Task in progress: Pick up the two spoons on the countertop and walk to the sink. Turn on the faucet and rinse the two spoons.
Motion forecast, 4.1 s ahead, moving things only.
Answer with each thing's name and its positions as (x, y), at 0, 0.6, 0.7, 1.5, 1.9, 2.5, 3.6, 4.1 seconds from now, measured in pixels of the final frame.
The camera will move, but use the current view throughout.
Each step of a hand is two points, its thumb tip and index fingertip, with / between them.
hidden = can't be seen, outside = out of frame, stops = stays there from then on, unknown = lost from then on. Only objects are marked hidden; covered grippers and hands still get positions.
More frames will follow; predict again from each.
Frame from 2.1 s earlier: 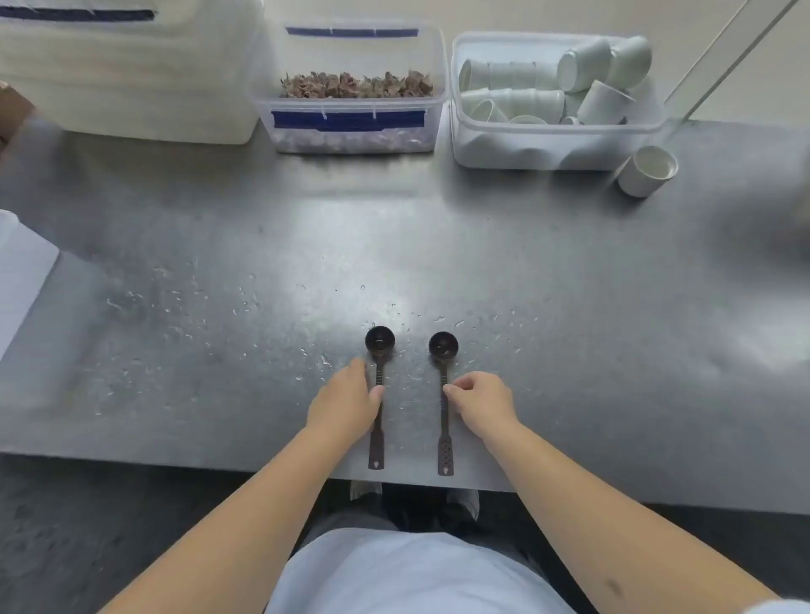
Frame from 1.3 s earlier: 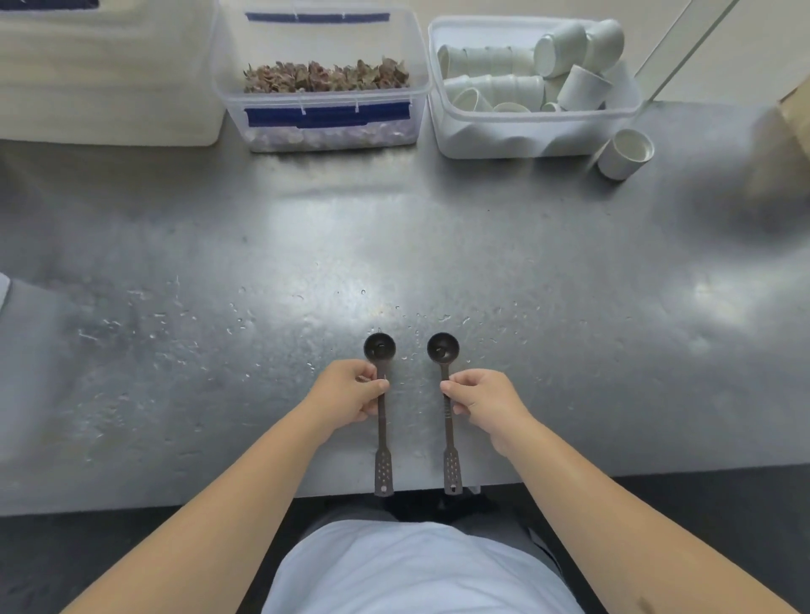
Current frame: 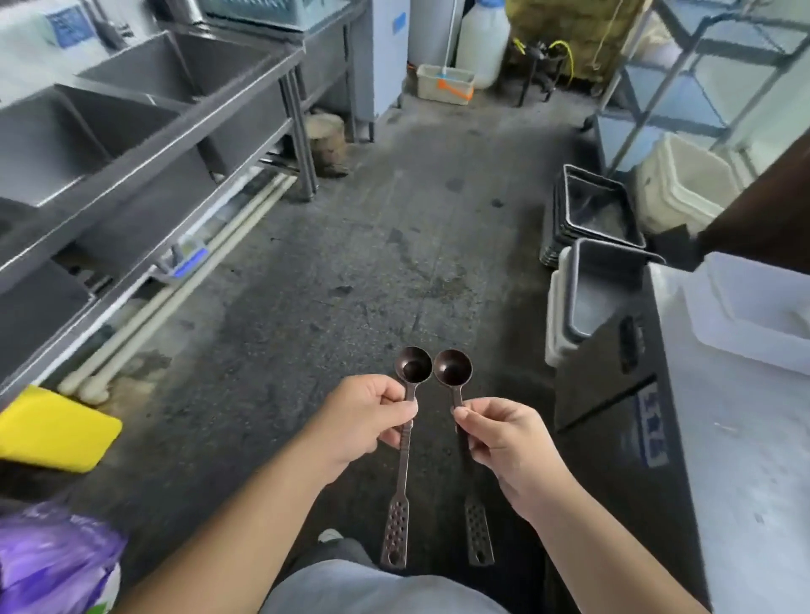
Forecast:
dark brown long-handled measuring spoon: (405, 456) (179, 303) (176, 274) (113, 134) (57, 86) (63, 134) (101, 210) (94, 197)
dark brown long-handled measuring spoon: (464, 456) (215, 277) (211, 249) (127, 109) (71, 69) (87, 123) (126, 190) (118, 178)
left hand: (415, 408)/(410, 415) (186, 281)/(184, 281) (181, 257)/(181, 256) (109, 131)/(109, 133) (56, 87)/(57, 87) (63, 143)/(61, 144) (93, 218)/(94, 227) outside
right hand: (453, 414)/(450, 425) (224, 278)/(222, 277) (217, 255)/(216, 251) (129, 129)/(129, 129) (81, 93)/(82, 87) (95, 140)/(91, 135) (133, 194)/(139, 198) outside

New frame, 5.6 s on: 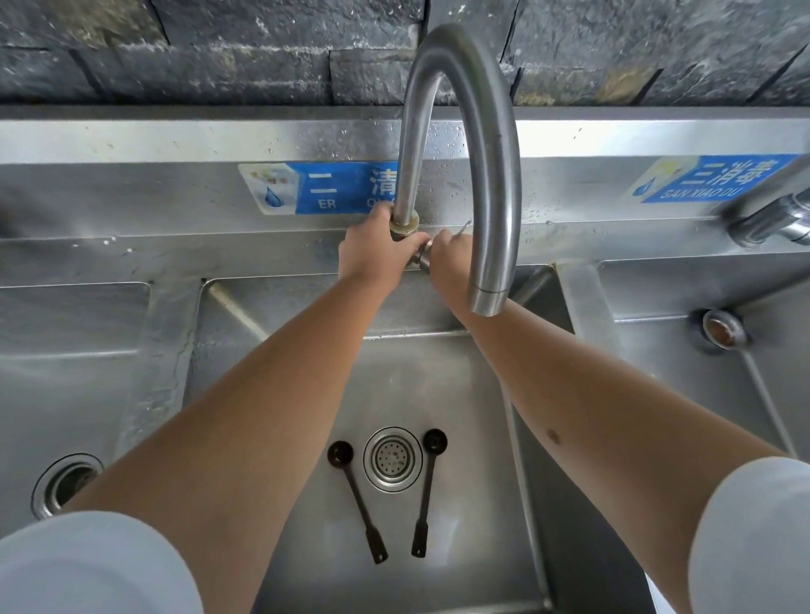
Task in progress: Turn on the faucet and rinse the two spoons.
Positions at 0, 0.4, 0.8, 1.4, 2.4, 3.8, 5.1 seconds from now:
dark brown long-handled measuring spoon: (427, 492) (427, 492) (427, 492) (427, 493) (447, 480) (439, 423) (474, 503)
left hand: (416, 229)/(402, 222) (418, 228)/(405, 223) (427, 430)/(422, 415) (421, 494)/(432, 491) (420, 413)/(427, 415) (410, 346)/(435, 355) (462, 416)/(460, 398)
right hand: (448, 232)/(446, 248) (427, 228)/(422, 256) (427, 424)/(424, 446) (423, 482)/(427, 489) (436, 459)/(424, 469) (417, 388)/(414, 415) (467, 480)/(450, 471)

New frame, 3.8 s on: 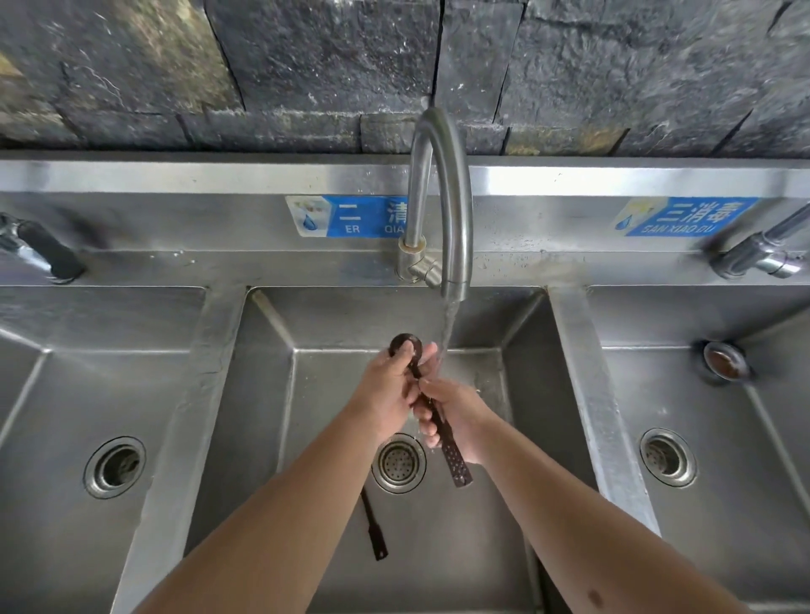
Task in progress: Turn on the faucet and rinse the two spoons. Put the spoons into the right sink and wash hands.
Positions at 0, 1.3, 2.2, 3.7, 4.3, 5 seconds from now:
dark brown long-handled measuring spoon: (433, 408) (456, 466) (480, 473) (665, 546) (667, 511) (667, 511)
left hand: (413, 345)/(434, 355) (453, 405)/(453, 390) (468, 424)/(466, 425) (667, 534)/(664, 535) (686, 502)/(660, 483) (616, 487)/(571, 399)
right hand: (417, 382)/(413, 403) (455, 459)/(441, 451) (486, 482)/(460, 457) (657, 545)/(655, 541) (684, 512)/(690, 525) (606, 500)/(628, 411)

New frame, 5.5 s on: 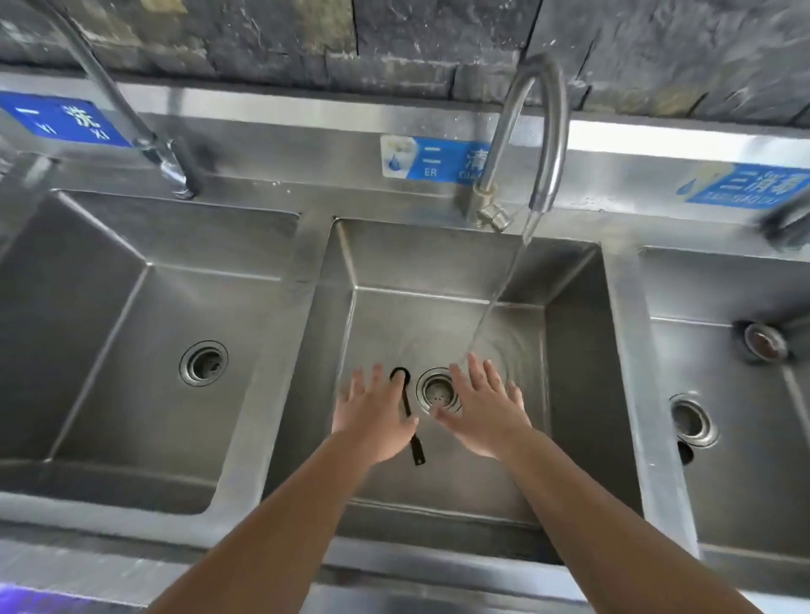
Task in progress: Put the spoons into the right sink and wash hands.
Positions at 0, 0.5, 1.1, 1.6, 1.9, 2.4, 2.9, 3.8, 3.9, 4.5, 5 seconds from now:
dark brown long-handled measuring spoon: (409, 414) (408, 412) (420, 405) (481, 383) (494, 382) (496, 370) (484, 328) (497, 333) (504, 353) (508, 360) (484, 280)
left hand: (415, 413)/(399, 366) (402, 405)/(393, 400) (415, 388)/(414, 389) (471, 347)/(472, 342) (482, 333)/(489, 332) (483, 332)/(486, 336) (478, 307)/(488, 308) (488, 311)/(496, 312) (491, 329)/(499, 333) (496, 304)/(502, 304) (484, 278)/(495, 269)
right hand: (431, 404)/(452, 359) (410, 407)/(417, 405) (417, 395)/(424, 407) (478, 369)/(480, 376) (493, 364)/(492, 373) (494, 358)/(494, 368) (477, 316)/(469, 319) (498, 338)/(485, 332) (499, 363)/(488, 355) (504, 359)/(492, 353) (482, 283)/(469, 281)

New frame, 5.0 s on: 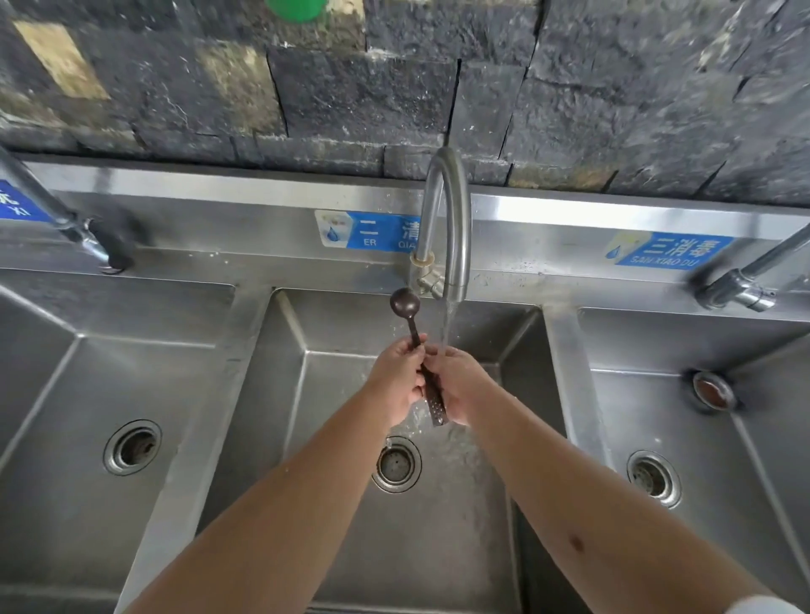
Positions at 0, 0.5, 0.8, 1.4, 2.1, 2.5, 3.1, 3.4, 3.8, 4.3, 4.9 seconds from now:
dark brown long-handled measuring spoon: (420, 357) (418, 359) (450, 456) (488, 524) (676, 552) (699, 533) (615, 535) (612, 534) (634, 526) stops
left hand: (422, 353)/(433, 343) (419, 353)/(429, 341) (439, 424)/(447, 424) (478, 517)/(492, 507) (661, 519)/(669, 513) (680, 521)/(694, 529) (613, 525)/(610, 519) (610, 527)/(609, 522) (659, 494)/(630, 466) (649, 477)/(598, 405) (450, 423)/(418, 362)
right hand: (420, 358)/(407, 357) (418, 355)/(402, 357) (438, 455)/(426, 456) (475, 519)/(463, 519) (659, 540)/(657, 549) (689, 534)/(695, 534) (617, 533)/(615, 537) (614, 539)/(612, 539) (669, 516)/(663, 520) (639, 510)/(673, 425) (444, 419)/(440, 367)

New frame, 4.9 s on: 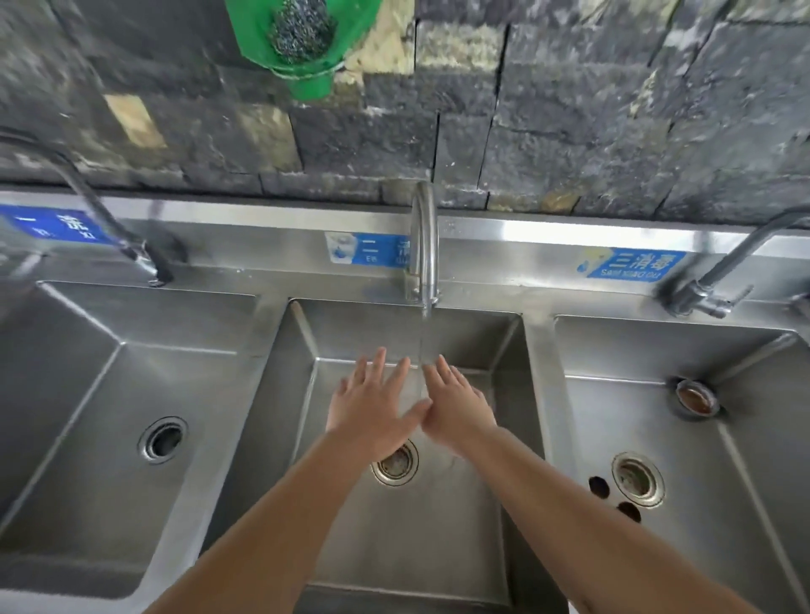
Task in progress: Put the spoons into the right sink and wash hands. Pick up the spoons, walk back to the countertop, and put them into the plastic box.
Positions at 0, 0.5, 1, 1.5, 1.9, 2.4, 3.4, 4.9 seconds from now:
dark brown long-handled measuring spoon: (600, 490) (600, 490) (600, 490) (600, 490) (600, 490) (600, 490) (600, 490) (642, 488)
dark brown long-handled measuring spoon: (628, 514) (628, 514) (628, 514) (628, 514) (628, 514) (628, 514) (628, 514) (723, 513)
left hand: (426, 398)/(404, 354) (414, 306)/(414, 284) (393, 310)/(422, 262) (418, 343)/(415, 268) (419, 391)/(407, 328) (409, 494)/(384, 412) (673, 536)/(633, 457) (659, 473)/(663, 476)
right hand: (426, 402)/(424, 359) (415, 313)/(436, 292) (414, 305)/(433, 282) (424, 304)/(444, 282) (406, 384)/(445, 333) (415, 503)/(455, 415) (654, 545)/(686, 501) (706, 495)/(707, 493)

